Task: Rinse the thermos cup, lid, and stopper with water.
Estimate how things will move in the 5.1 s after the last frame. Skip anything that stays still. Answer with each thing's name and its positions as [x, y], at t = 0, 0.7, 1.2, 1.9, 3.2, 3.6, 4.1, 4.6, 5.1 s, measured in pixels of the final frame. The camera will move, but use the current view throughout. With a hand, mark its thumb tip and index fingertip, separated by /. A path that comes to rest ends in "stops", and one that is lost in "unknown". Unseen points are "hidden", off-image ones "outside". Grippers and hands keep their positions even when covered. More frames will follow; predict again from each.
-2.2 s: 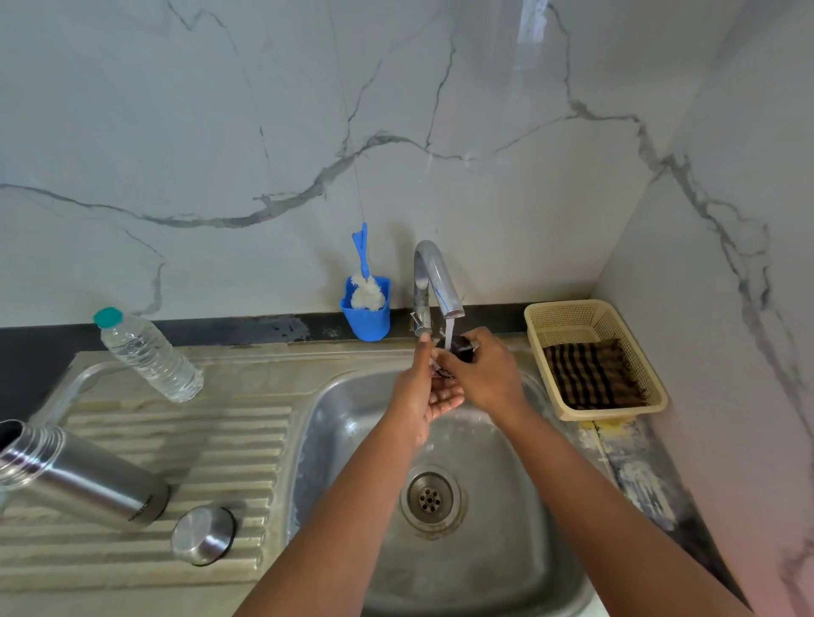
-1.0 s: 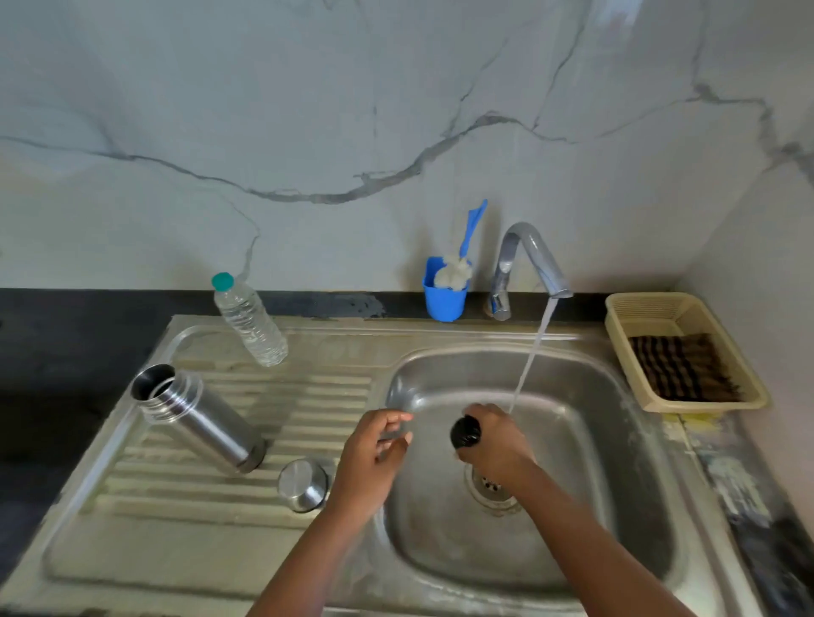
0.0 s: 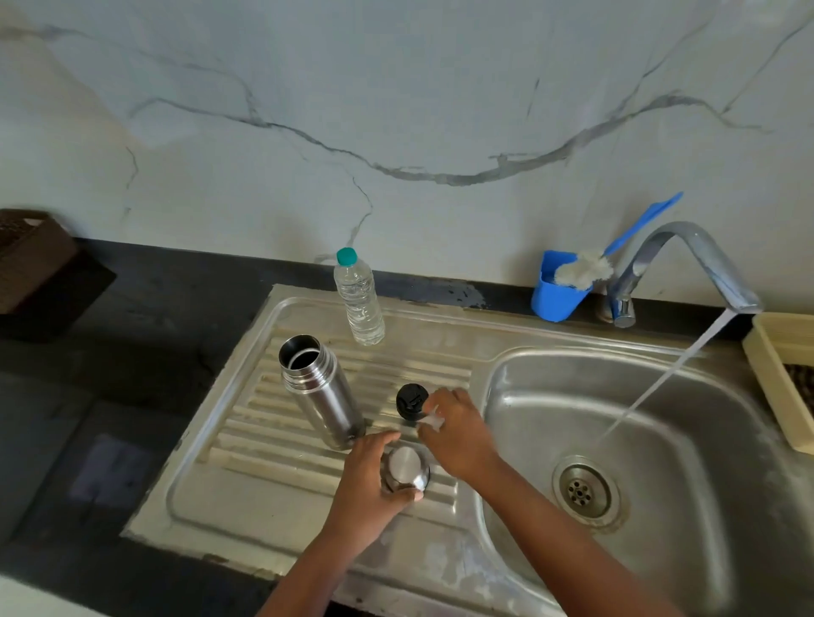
steel thermos cup lid: [406, 468] [559, 423] [687, 367] [691, 364] [695, 354] [694, 353] [708, 352] [687, 353] [701, 362]
left hand: [420, 496]/[403, 434] [582, 453]/[565, 412] [704, 387]/[687, 350] [671, 355]/[675, 344] [689, 345]/[673, 330] [674, 333]/[688, 366] [678, 327]/[702, 346] [647, 328]/[684, 351] [639, 334]/[649, 353]
right hand: [422, 424]/[424, 405] [573, 414]/[567, 411] [706, 381]/[688, 381] [671, 372]/[686, 353] [711, 358]/[686, 368] [682, 369]/[677, 368] [695, 349]/[689, 364] [665, 388]/[663, 370] [683, 391]/[693, 374]

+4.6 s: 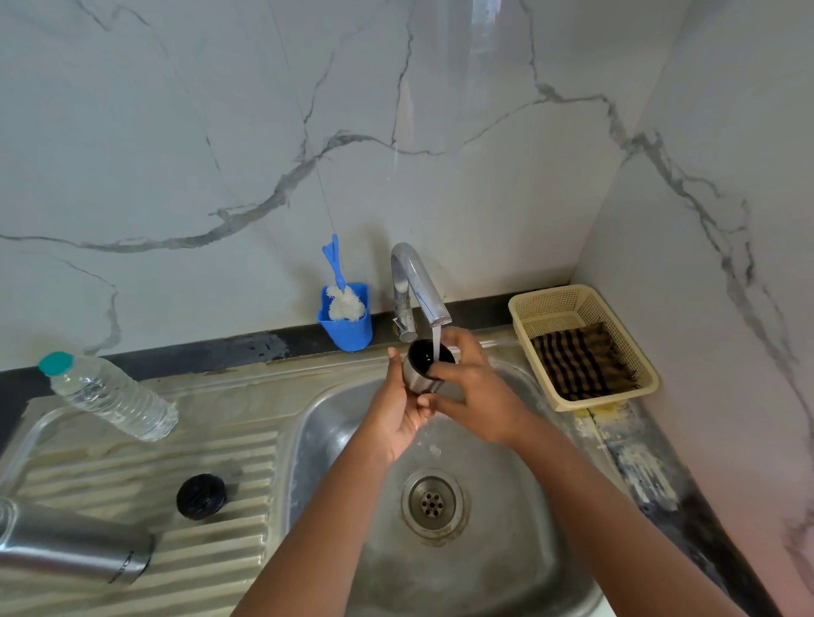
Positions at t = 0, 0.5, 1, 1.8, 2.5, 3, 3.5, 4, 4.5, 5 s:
steel thermos cup lid: [427, 365] [443, 368] [432, 375] [438, 376] [432, 469] [274, 529] [210, 580] [202, 575] stops
left hand: [398, 348]/[439, 358] [396, 355]/[419, 366] [418, 357]/[421, 352] [415, 372]/[434, 372] [384, 478]/[396, 490] [244, 545]/[248, 538] [179, 597]/[172, 588] [306, 469]/[306, 461] [398, 360]/[392, 320] [412, 360]/[406, 315]
right hand: [422, 403]/[420, 384] [446, 396]/[446, 379] [438, 347]/[421, 373] [431, 399]/[450, 354] [417, 490]/[438, 442] [261, 559]/[247, 499] [219, 599]/[190, 550] [391, 460]/[376, 442] [425, 339]/[429, 328] [425, 344]/[417, 330]

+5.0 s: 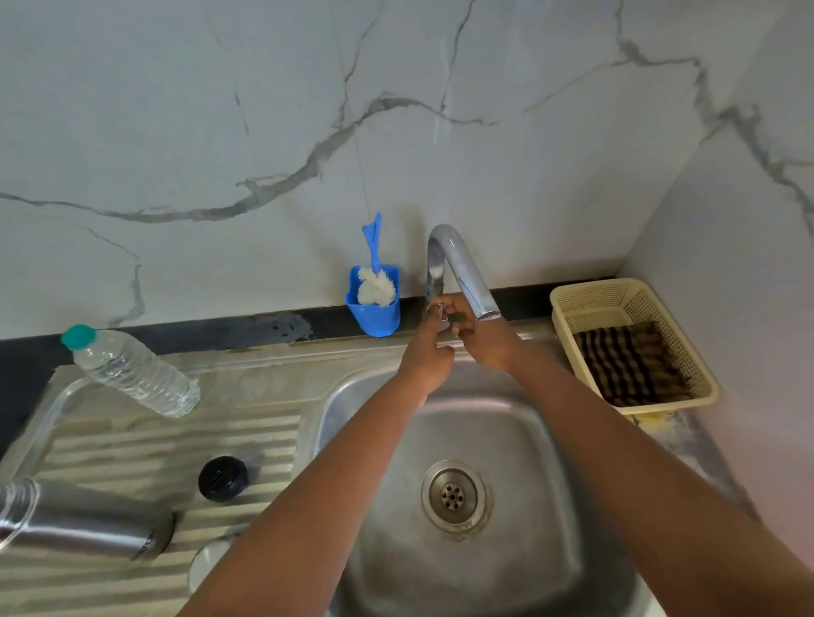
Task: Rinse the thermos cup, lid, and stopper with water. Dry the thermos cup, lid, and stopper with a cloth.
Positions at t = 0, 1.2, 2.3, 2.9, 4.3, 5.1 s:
steel thermos body: [79, 520] [79, 520] [79, 520] [79, 520] [110, 502] [266, 527]
brown and black checked cloth: [631, 364] [631, 364] [634, 360] [543, 474] outside [382, 608]
left hand: [445, 351]/[440, 303] [546, 461]/[547, 428] [640, 383]/[628, 374] [538, 464]/[536, 450] [29, 540]/outside [115, 499]/[136, 466]
right hand: [459, 335]/[450, 319] [566, 463]/[547, 448] [632, 330]/[624, 320] [545, 442]/[538, 434] outside/[312, 602] [396, 586]/[383, 561]

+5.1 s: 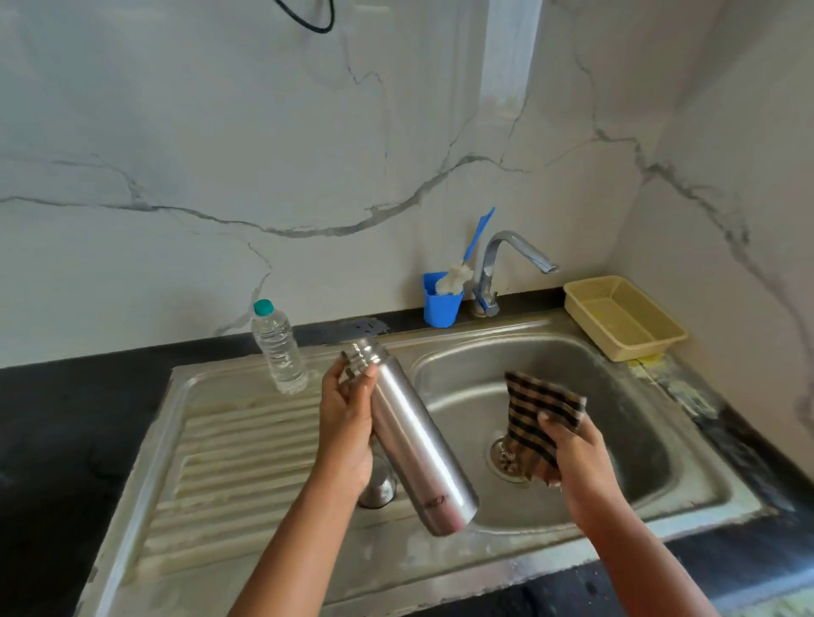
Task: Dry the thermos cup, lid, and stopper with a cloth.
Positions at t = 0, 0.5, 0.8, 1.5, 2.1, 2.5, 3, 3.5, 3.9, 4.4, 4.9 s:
steel thermos body: [412, 439] [484, 451] [500, 438] [524, 397] [521, 388] [523, 391] [522, 388] [521, 390] [521, 371] [471, 369] [489, 349]
brown and black checked cloth: [541, 424] [509, 344] [528, 339] [561, 320] [580, 323] [586, 317] [592, 324] [595, 322] [626, 325] [592, 319] [572, 334]
left hand: [374, 363]/[365, 358] [469, 362]/[462, 356] [489, 345]/[486, 344] [555, 377]/[506, 326] [559, 357]/[522, 326] [566, 356]/[519, 312] [567, 361]/[516, 323] [573, 355]/[525, 319] [572, 385]/[551, 318] [554, 370]/[552, 307] [538, 331]/[483, 288]
right hand: [542, 419]/[531, 403] [536, 366]/[500, 333] [552, 362]/[519, 320] [560, 334]/[545, 316] [556, 346]/[561, 311] [585, 338]/[572, 304] [579, 343]/[562, 316] [585, 343]/[573, 309] [603, 316]/[589, 304] [603, 324]/[574, 327] [584, 352]/[557, 315]

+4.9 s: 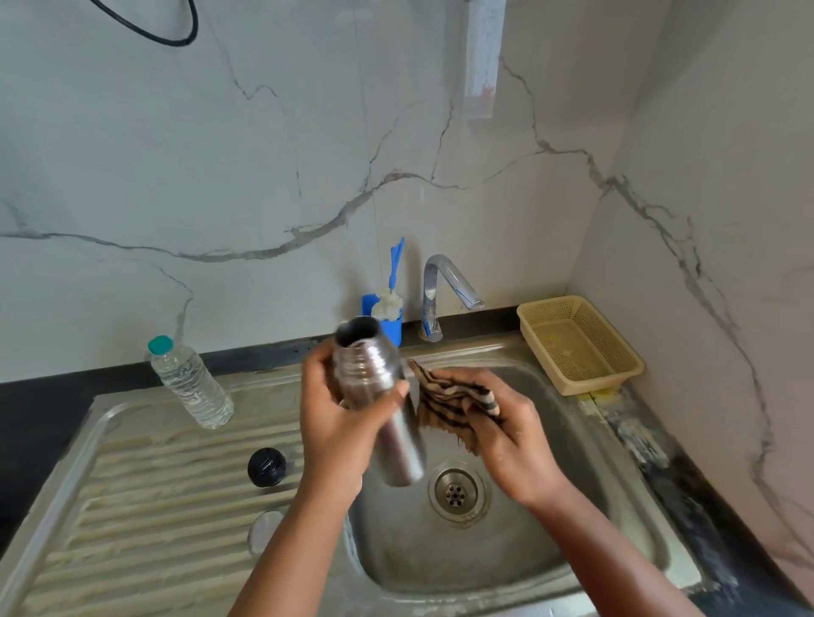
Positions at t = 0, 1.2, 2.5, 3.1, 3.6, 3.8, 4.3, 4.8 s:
steel thermos body: [382, 405] [313, 459] [342, 481] [340, 470] [295, 546] [301, 566] [335, 497] [311, 529]
brown and black checked cloth: [454, 401] [398, 464] [423, 488] [412, 453] [297, 518] [398, 499] [401, 494] [374, 506]
left hand: [416, 396]/[359, 344] [231, 439]/[255, 413] [251, 457]/[261, 478] [241, 464]/[250, 494] [231, 507]/[261, 499] [200, 535]/[243, 501] [267, 457]/[280, 489] [234, 490]/[254, 494]
right hand: [478, 415]/[443, 375] [386, 499]/[378, 442] [414, 498]/[379, 470] [431, 451]/[397, 418] [291, 601]/[271, 457] [398, 594]/[369, 487] [400, 525]/[390, 450] [358, 581]/[358, 462]

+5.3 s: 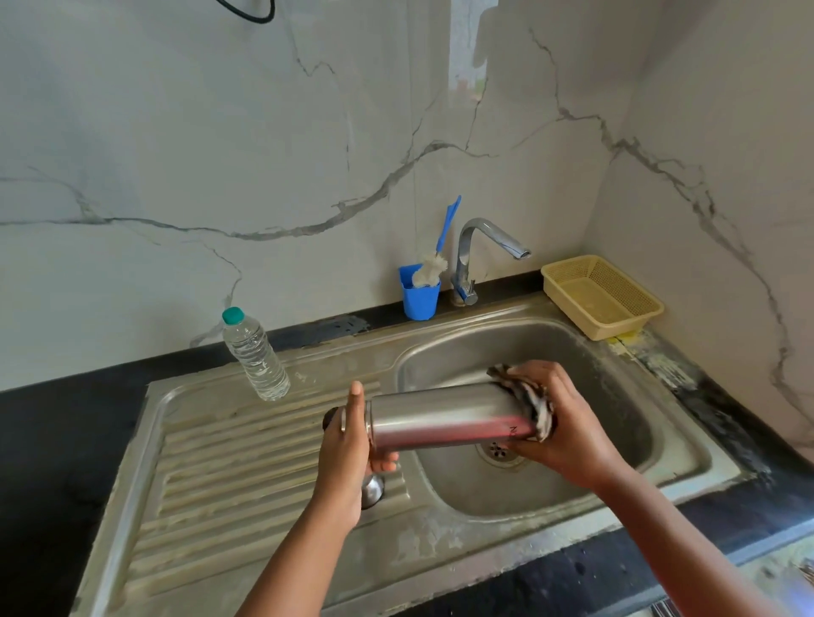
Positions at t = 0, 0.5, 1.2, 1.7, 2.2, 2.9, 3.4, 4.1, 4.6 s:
steel thermos body: [439, 416] [435, 433] [431, 419] [462, 445] [438, 408] [442, 416] [476, 433] [492, 397] [459, 385]
brown and black checked cloth: [528, 401] [447, 433] [510, 426] [530, 440] [519, 425] [461, 413] [498, 395] [582, 386] [557, 347]
left hand: [357, 383]/[378, 409] [417, 400]/[411, 403] [350, 371]/[347, 408] [390, 388]/[399, 391] [370, 356]/[365, 388] [426, 391]/[408, 395] [364, 367]/[376, 389] [447, 435]/[415, 405] [405, 406]/[378, 402]
right hand: [504, 443]/[509, 372] [433, 494]/[426, 385] [494, 455]/[488, 383] [512, 491]/[478, 424] [493, 458]/[494, 385] [445, 478]/[430, 375] [518, 352]/[450, 388] [584, 339]/[548, 344] [518, 346]/[524, 334]

